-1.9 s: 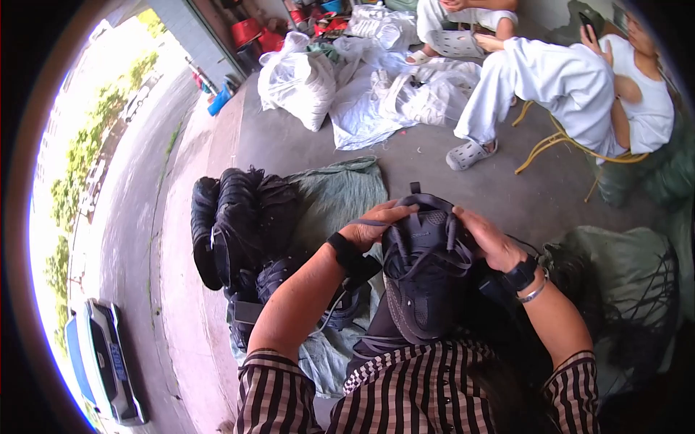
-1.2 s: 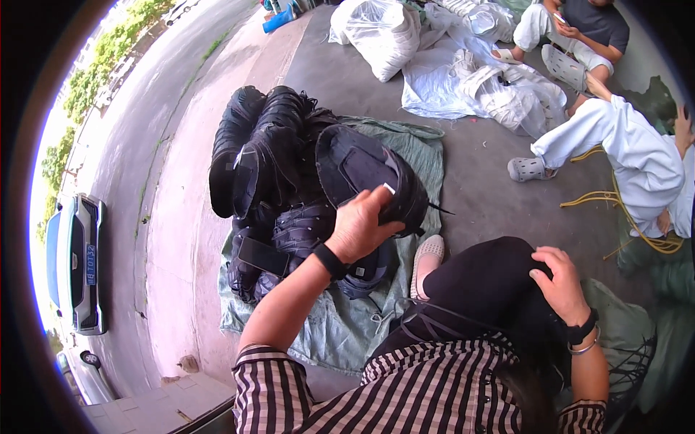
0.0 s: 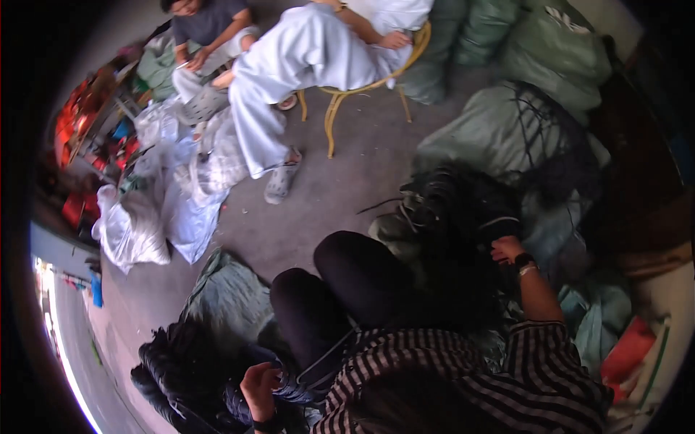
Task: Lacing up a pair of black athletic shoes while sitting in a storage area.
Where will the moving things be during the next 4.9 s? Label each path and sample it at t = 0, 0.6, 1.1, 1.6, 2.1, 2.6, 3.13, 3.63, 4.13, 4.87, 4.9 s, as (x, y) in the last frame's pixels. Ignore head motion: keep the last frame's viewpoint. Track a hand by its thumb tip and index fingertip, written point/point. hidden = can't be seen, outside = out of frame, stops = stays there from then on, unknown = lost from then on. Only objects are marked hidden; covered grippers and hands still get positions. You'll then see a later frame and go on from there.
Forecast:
dark shoe upper with grey side logo: hidden (447, 227) (448, 225) (553, 209) (337, 280) (251, 306) (310, 296) (305, 272) (320, 297) (322, 306) (321, 306)
left hand: (268, 370)/(267, 362) (299, 335)/(305, 336) (299, 338)/(305, 340) (334, 350)/(338, 339) (286, 327)/(317, 277) (213, 333)/(233, 304) (289, 304)/(274, 282) (287, 318)/(278, 297) (273, 296)/(259, 276) (319, 291)/(284, 254) (317, 290)/(282, 254)
right hand: (491, 242)/(492, 243) (444, 247)/(460, 230) (463, 236)/(467, 228) (536, 185)/(532, 187) (389, 300)/(380, 307) (395, 231)/(399, 241) (308, 230)/(306, 214) (294, 218)/(291, 221) (299, 245)/(299, 239) (344, 255)/(330, 250) (348, 259)/(330, 251)

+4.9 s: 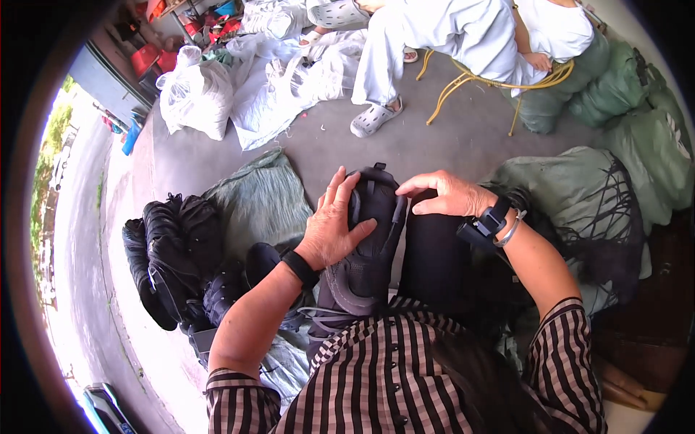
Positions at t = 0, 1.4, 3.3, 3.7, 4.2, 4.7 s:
dark shoe upper with grey side logo: (366, 241) (365, 226) stops
bundle of dark shoelaces: (327, 318) (386, 318) (505, 222) (457, 245) hidden hidden
single dark shoelace: hidden hidden hidden hidden (461, 216) (433, 240)
left hand: (370, 225)/(355, 174) (325, 318)/(326, 309) (278, 278)/(289, 282) (304, 301)/(308, 294) (442, 226)/(452, 232) (366, 257)/(369, 266)
right hand: (415, 210)/(400, 195) (453, 306)/(447, 303) (686, 156)/(684, 152) (573, 198)/(563, 184) (492, 203)/(477, 188) (516, 208)/(515, 200)

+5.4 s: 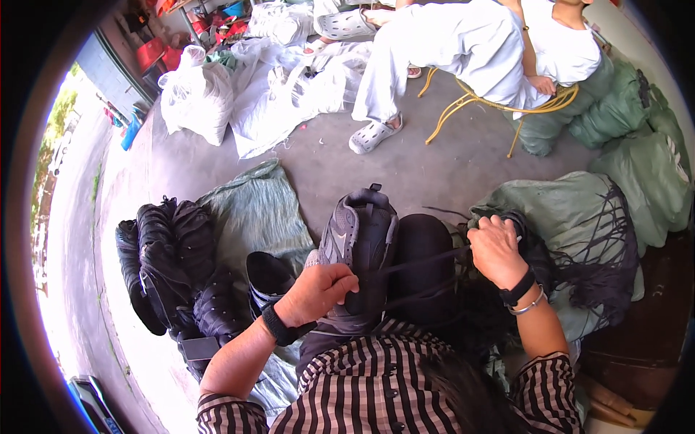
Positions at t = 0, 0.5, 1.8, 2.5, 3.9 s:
single dark shoelace: (418, 261) (383, 285) (397, 300) (382, 290) (377, 283)
left hand: (355, 282)/(355, 290) (368, 286)/(365, 280) (350, 286)/(336, 273) (356, 276)/(335, 272) (355, 277)/(337, 273)
right hand: (470, 248)/(473, 241) (399, 279)/(393, 280) (381, 253)/(376, 256) (384, 270)/(389, 269) (375, 274)/(375, 278)

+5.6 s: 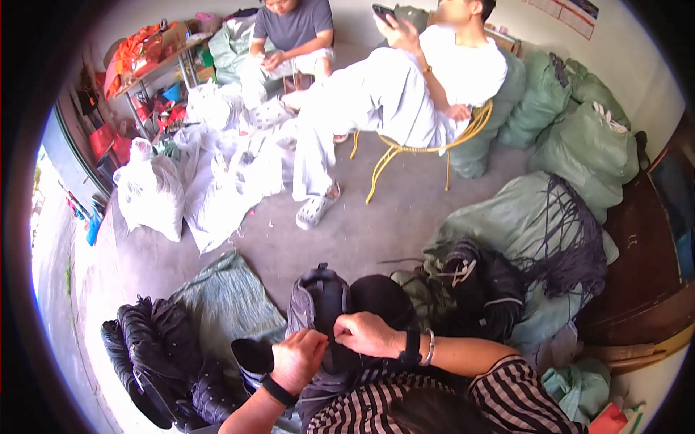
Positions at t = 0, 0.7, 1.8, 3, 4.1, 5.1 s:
single dark shoelace: (331, 345) (324, 327) (300, 338) (312, 353) (352, 339) (353, 338)
left hand: (324, 343)/(322, 341) (301, 319)/(305, 320) (128, 340)/(130, 334) (111, 389)/(111, 383) (345, 323)/(339, 324) (348, 330)/(342, 330)
right hand: (338, 337)/(340, 335) (341, 337)/(341, 331) (459, 283)/(458, 286) (548, 247)/(548, 250) (362, 339)/(362, 340) (357, 336)/(363, 342)

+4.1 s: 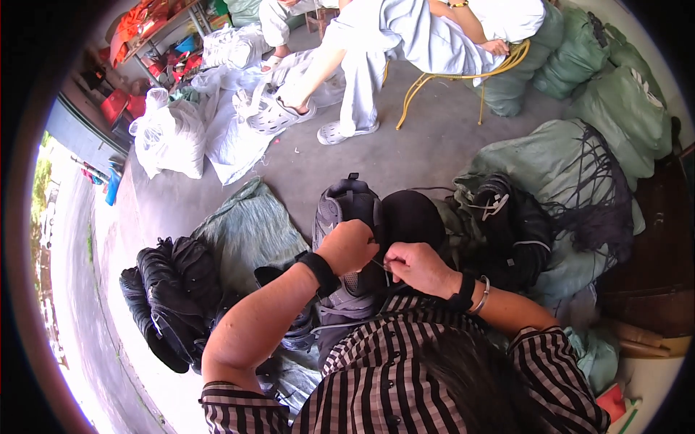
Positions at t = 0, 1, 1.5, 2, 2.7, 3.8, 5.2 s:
single dark shoelace: (380, 264) (381, 263) (392, 271) (392, 264) (398, 263) (377, 261) (377, 266)
left hand: (373, 245)/(367, 247) (376, 253)/(370, 254) (386, 253)/(381, 247) (385, 252)/(380, 247) (389, 251)/(381, 247) (362, 257)/(370, 253) (367, 262)/(367, 248)

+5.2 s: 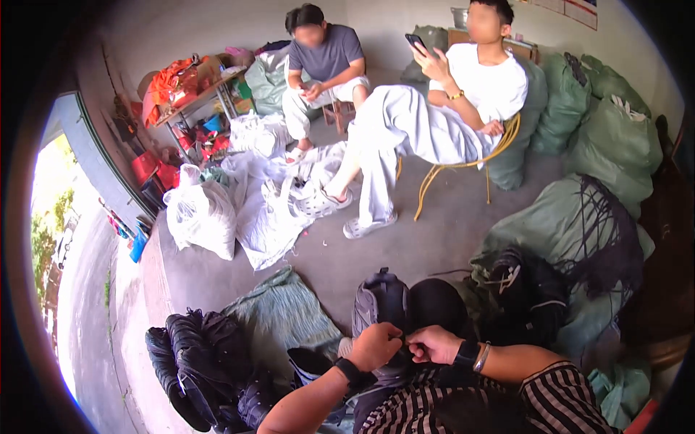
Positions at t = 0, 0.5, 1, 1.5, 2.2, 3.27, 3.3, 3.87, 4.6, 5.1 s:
single dark shoelace: (405, 344) (407, 342) (399, 336) (396, 334) (393, 335) (427, 317) (423, 322) (417, 342) (403, 326) (383, 335)
left hand: (396, 340)/(396, 329) (399, 343)/(399, 333) (394, 337)/(397, 335) (394, 327)/(394, 328) (390, 327)/(384, 328) (367, 339)/(365, 331) (366, 342)/(365, 335) (379, 350)/(375, 352) (387, 343)/(381, 344) (383, 341)/(372, 334)
right hand: (405, 339)/(407, 342) (408, 339)/(409, 343) (407, 337)/(403, 322) (405, 343)/(401, 332) (399, 342)/(400, 335) (521, 231)/(513, 233) (505, 236)/(497, 241) (434, 308)/(437, 319) (394, 324)/(391, 337) (386, 335)/(396, 341)

